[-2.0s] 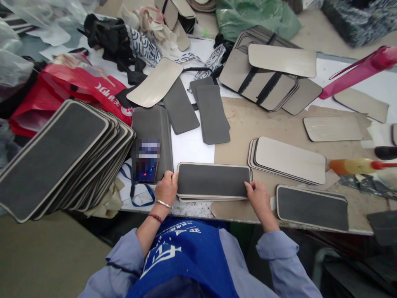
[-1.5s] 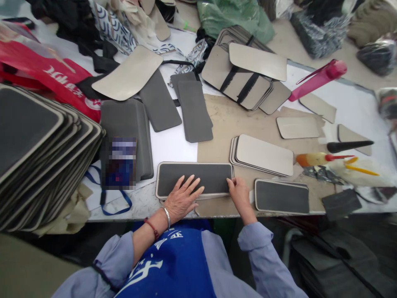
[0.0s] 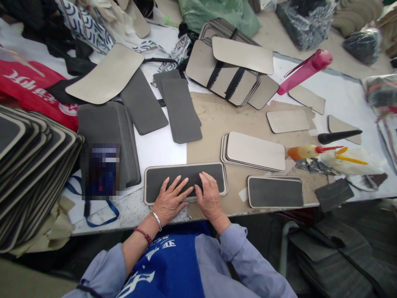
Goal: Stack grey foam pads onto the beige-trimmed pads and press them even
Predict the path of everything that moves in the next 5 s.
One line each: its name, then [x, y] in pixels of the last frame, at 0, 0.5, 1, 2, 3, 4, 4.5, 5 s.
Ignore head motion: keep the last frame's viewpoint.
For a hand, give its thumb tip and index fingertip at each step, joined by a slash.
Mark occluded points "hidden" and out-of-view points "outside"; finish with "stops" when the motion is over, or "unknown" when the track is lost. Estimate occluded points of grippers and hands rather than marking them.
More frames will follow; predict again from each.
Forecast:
left hand: [189, 202]/[193, 189] [189, 201]/[194, 189] [189, 201]/[194, 188] [189, 201]/[194, 188] [189, 201]/[194, 189] [208, 190]/[208, 174] [186, 188]/[178, 171] [183, 187]/[178, 172]
right hand: [200, 186]/[201, 174] [224, 188]/[222, 185] [222, 184]/[223, 187] [222, 185]/[223, 186] [222, 184]/[225, 187] [206, 175]/[208, 160] [204, 175]/[208, 160] [195, 184]/[198, 167]

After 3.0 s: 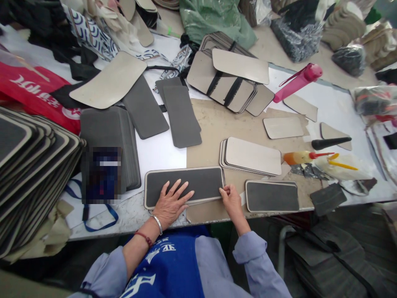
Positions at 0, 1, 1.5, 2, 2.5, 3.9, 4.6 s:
left hand: [188, 205]/[194, 193] [208, 194]/[207, 178] [185, 192]/[178, 175] [183, 191]/[178, 176] [169, 192]/[162, 178] [151, 192]/[149, 186] [153, 183]/[153, 188]
right hand: [221, 188]/[224, 191] [205, 179]/[208, 165] [204, 179]/[208, 164] [195, 188]/[198, 172] [227, 188]/[225, 180] [228, 183]/[225, 183] [225, 182]/[225, 187]

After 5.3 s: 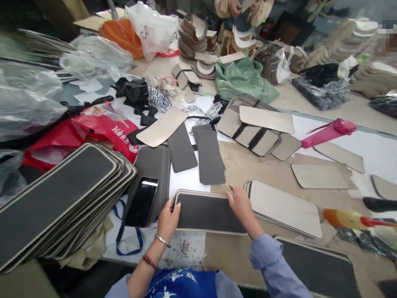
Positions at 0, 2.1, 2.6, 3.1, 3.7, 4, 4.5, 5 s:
beige pad with black back: [163, 127] hidden [206, 218] [205, 214] stops
grey foam pad: [210, 156] [210, 156] [210, 156] [210, 156] [209, 153] [201, 165] [200, 266] [208, 246]
left hand: [179, 203]/[177, 197] [167, 234]/[171, 221] [168, 220]/[172, 214] [166, 219]/[170, 212] [167, 228]/[170, 216] [182, 220]/[197, 202] [186, 275]/[197, 281] [176, 252]/[179, 250]

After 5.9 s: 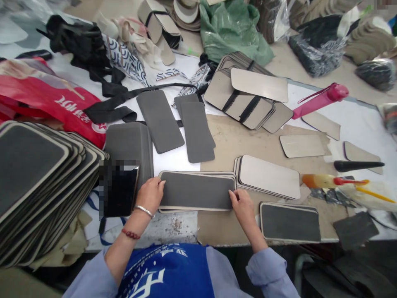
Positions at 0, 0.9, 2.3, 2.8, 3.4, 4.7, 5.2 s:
left hand: [163, 182]/[162, 188] [162, 182]/[161, 186] [163, 182]/[161, 186] [186, 196]/[186, 187] [201, 210]/[204, 191] [206, 202]/[204, 185] [189, 190]/[180, 173]
right hand: [231, 190]/[233, 199] [230, 190]/[232, 198] [230, 189]/[233, 197] [229, 191]/[232, 197] [230, 189]/[232, 198] [210, 188]/[213, 174] [209, 187]/[213, 173]

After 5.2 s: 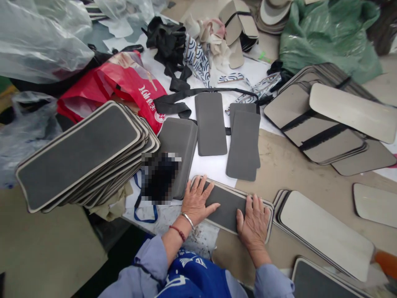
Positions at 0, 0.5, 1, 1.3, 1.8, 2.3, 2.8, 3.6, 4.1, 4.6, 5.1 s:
beige pad: [380, 205] [380, 205] [380, 205] [380, 205] [380, 205] [395, 211] [326, 213] [229, 207] [229, 212] [232, 217] [238, 226]
grey foam pad: [243, 146] [243, 146] [243, 146] [243, 146] [243, 146] [243, 146] [243, 146] [243, 146] [243, 146] [244, 144] [238, 221]
left hand: [218, 205]/[214, 183] [201, 201]/[195, 183] [203, 203]/[197, 186] [202, 212]/[197, 196] unknown
right hand: [240, 210]/[248, 196] [269, 228]/[274, 218] [265, 225]/[269, 219] [274, 235]/[277, 225] unknown

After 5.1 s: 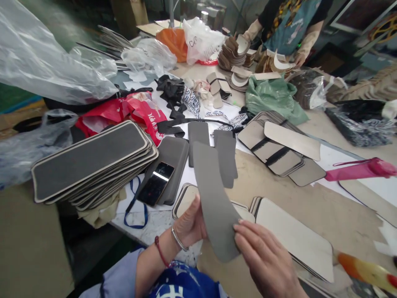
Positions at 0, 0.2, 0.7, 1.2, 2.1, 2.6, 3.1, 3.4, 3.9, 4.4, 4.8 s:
grey foam pad: [215, 201] [208, 228] [196, 230] [214, 226] [213, 215] [217, 217] [209, 213] stops
left hand: [199, 195]/[221, 199] [201, 203]/[205, 201] [187, 212]/[188, 205] [183, 207]/[180, 213] [185, 202]/[182, 208] [184, 202]/[182, 208] [179, 200]/[176, 206] stops
right hand: [246, 249]/[232, 239] [231, 282]/[216, 269] [232, 267]/[222, 263] [252, 242]/[252, 251] [252, 225]/[250, 236] [251, 225]/[253, 236] [248, 221]/[249, 230] [243, 218]/[245, 228] [243, 219]/[245, 228] [241, 224]/[242, 224] [241, 224]/[242, 224]

